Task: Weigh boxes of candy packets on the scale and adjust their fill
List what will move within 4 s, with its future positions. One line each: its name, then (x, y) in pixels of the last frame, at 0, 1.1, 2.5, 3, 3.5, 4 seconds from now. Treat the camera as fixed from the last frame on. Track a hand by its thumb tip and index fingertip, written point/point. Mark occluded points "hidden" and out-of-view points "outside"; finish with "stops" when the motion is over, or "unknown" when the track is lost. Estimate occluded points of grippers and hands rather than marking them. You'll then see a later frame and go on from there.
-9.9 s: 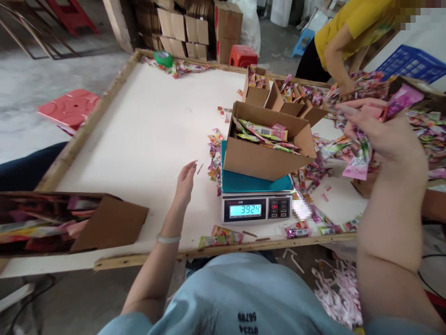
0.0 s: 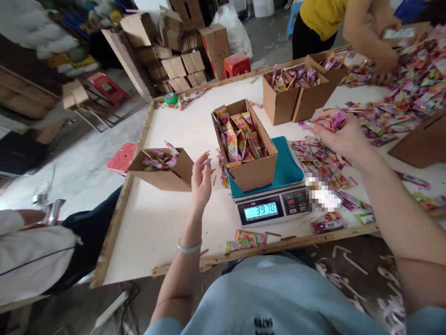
labelled cardboard box of candy: (245, 146) (245, 146) (151, 203) (186, 185) stops
open cardboard box of candy: (422, 141) (422, 141) (422, 141) (422, 141) (426, 171) (399, 162)
handful of pink candy packets: (332, 122) (217, 80) (166, 162) (362, 124) outside outside
left hand: (208, 163)/(208, 154) (194, 186)/(195, 179) unknown
right hand: (307, 128)/(311, 126) (206, 108)/(228, 98) (175, 177)/(183, 176) (343, 128)/(355, 112) outside outside/(442, 186)

